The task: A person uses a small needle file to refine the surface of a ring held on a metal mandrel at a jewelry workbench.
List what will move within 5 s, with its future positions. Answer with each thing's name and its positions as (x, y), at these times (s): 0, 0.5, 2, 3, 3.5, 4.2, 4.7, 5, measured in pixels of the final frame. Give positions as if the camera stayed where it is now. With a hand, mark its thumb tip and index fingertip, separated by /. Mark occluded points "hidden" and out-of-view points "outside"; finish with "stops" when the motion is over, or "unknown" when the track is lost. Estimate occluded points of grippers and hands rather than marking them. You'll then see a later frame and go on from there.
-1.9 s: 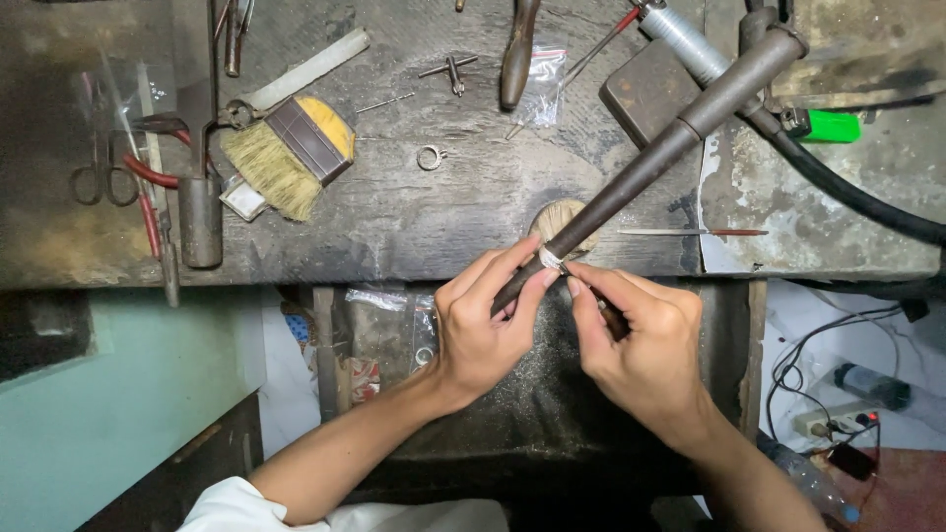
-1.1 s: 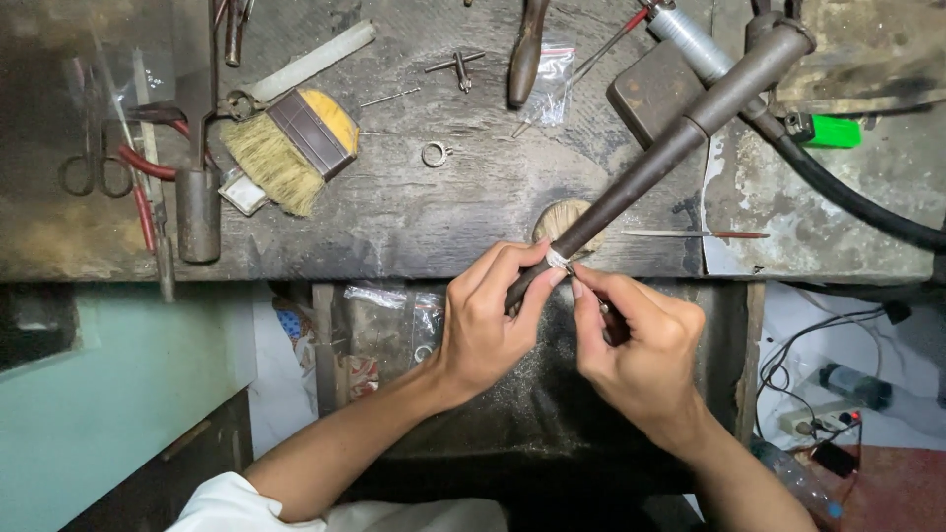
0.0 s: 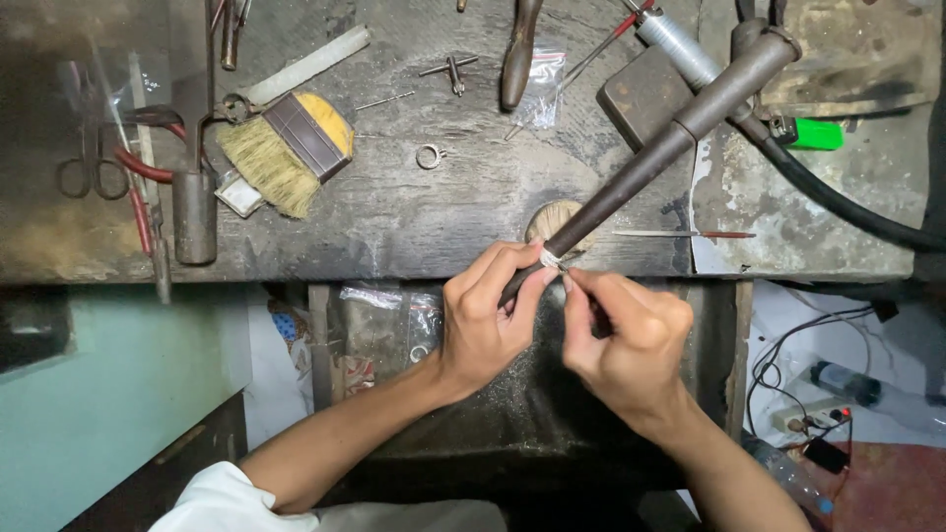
graver with round wooden handle: (594, 306) (600, 304) (596, 304) (614, 310) (606, 305) (597, 305) stops
right hand: (577, 282)/(565, 283) (578, 278)/(566, 282) (576, 281)/(562, 288) (591, 290)/(580, 270) (583, 289)/(577, 268) (575, 283)/(563, 268) (571, 284)/(567, 280) (573, 279)/(561, 281)

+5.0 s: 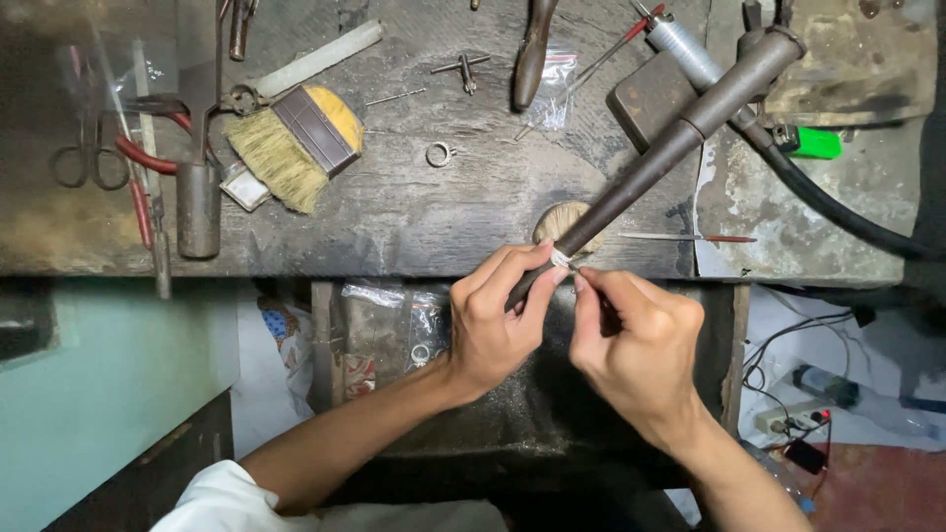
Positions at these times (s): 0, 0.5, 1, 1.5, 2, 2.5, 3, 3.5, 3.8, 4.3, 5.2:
graver with round wooden handle: (605, 304) (607, 299) (616, 308) (612, 308) (612, 308) (614, 307) (611, 304) (601, 310) (607, 308) (616, 300) (631, 297)
right hand: (585, 279)/(573, 280) (593, 279)/(575, 286) (595, 284)/(578, 273) (587, 283)/(576, 269) (588, 283)/(578, 269) (587, 282)/(577, 268) (587, 283)/(577, 275) (589, 283)/(575, 283) (589, 283)/(577, 281) (586, 280)/(577, 280) (604, 275)/(595, 281)

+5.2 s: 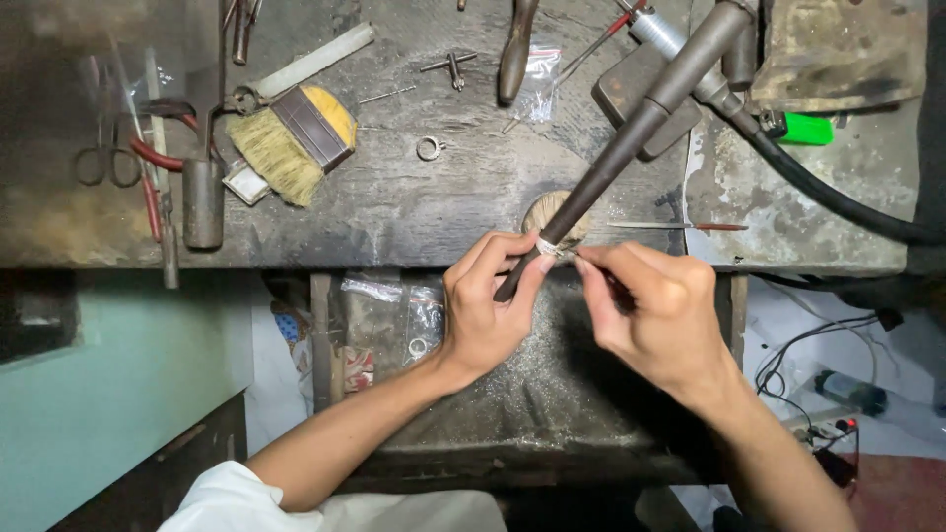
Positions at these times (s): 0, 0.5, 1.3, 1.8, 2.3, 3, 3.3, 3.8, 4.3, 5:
graver with round wooden handle: (610, 281) (595, 295) (594, 294) (597, 291) (597, 292) (600, 291) (599, 293) (607, 285) (604, 284) (596, 295)
right hand: (584, 260)/(576, 266) (573, 269)/(556, 264) (572, 265)/(556, 257) (570, 264)/(561, 263) (571, 263)/(564, 266) (575, 262)/(560, 271) (574, 266)/(560, 272) (574, 261)/(567, 271) (576, 260)/(567, 273) (574, 268)/(556, 260)

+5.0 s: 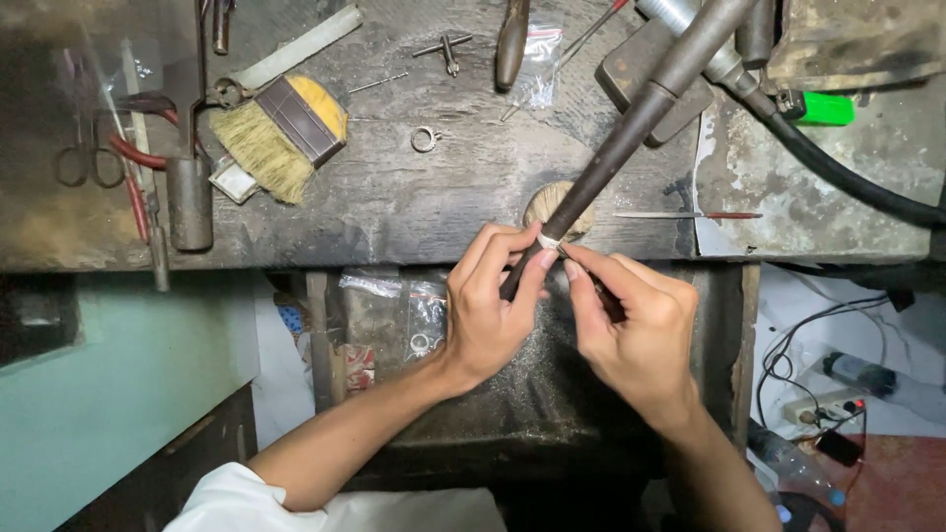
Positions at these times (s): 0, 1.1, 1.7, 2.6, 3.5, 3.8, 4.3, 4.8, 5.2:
graver with round wooden handle: (602, 290) (596, 291) (598, 288) (596, 285) (603, 280) (595, 288) (616, 265) (619, 298) (616, 299)
right hand: (577, 261)/(558, 253) (574, 262)/(555, 251) (574, 260)/(562, 260) (568, 264)/(557, 266) (570, 259)/(563, 263) (572, 267)/(558, 268) (584, 255)/(576, 261) (591, 286)/(588, 266) (579, 294)/(581, 259)

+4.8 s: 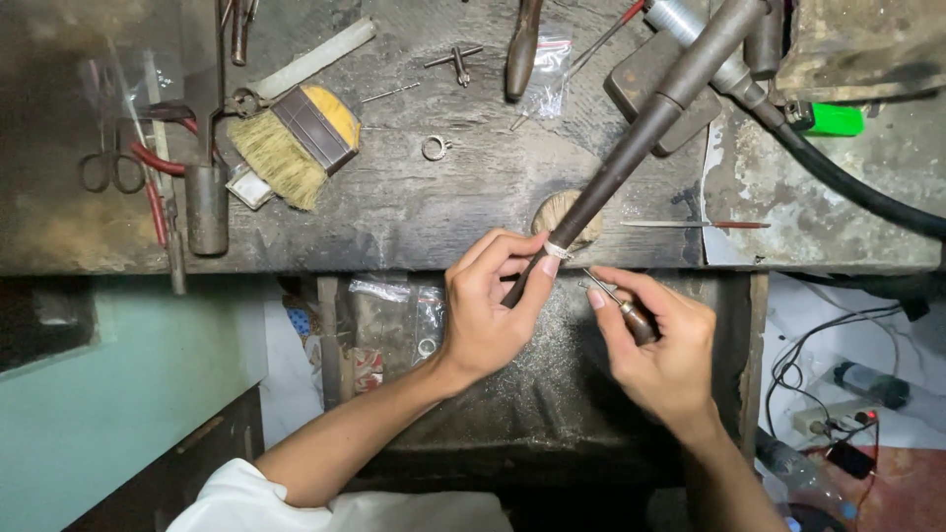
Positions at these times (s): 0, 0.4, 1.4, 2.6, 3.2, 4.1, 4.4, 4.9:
graver with round wooden handle: (625, 306) (622, 307) (601, 302) stops
right hand: (598, 294)/(594, 274) (585, 302)/(588, 267) (582, 275)/(565, 259) (585, 270)/(564, 259) (581, 264)/(567, 267) (581, 268)/(571, 276) stops

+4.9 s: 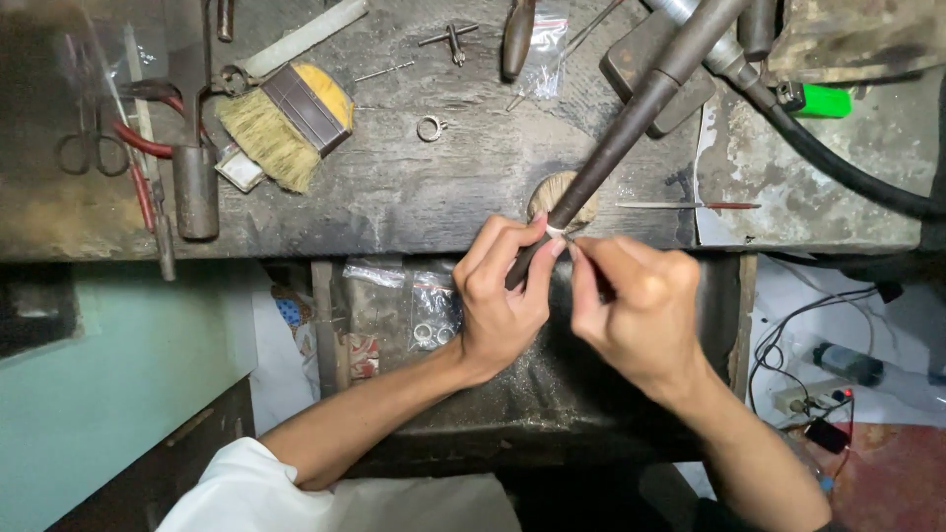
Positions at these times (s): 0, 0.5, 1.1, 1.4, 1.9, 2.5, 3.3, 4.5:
tapered metal ring mandrel: (633, 120) (633, 120) (636, 122) (643, 116) (624, 114) (625, 114) (517, 84) (523, 87)
wide silver ring: (554, 232) (555, 232) (556, 233) (557, 231) (553, 228) (553, 228) (480, 199) (476, 203)
graver with round wooden handle: (603, 278) (607, 272) (597, 284) (605, 274) (627, 279) (635, 269) (695, 204) (693, 190)
left hand: (556, 240)/(546, 234) (558, 239)/(548, 234) (560, 242)/(548, 234) (555, 239)/(546, 226) (544, 241)/(546, 232) (544, 237)/(548, 226) (470, 212)/(476, 209) (468, 207)/(474, 202)
right hand: (579, 254)/(570, 254) (579, 251)/(571, 256) (580, 264)/(573, 269) (586, 247)/(576, 252) (612, 253)/(603, 248) (617, 243)/(613, 232) (683, 210)/(696, 192) (562, 277)/(566, 272)

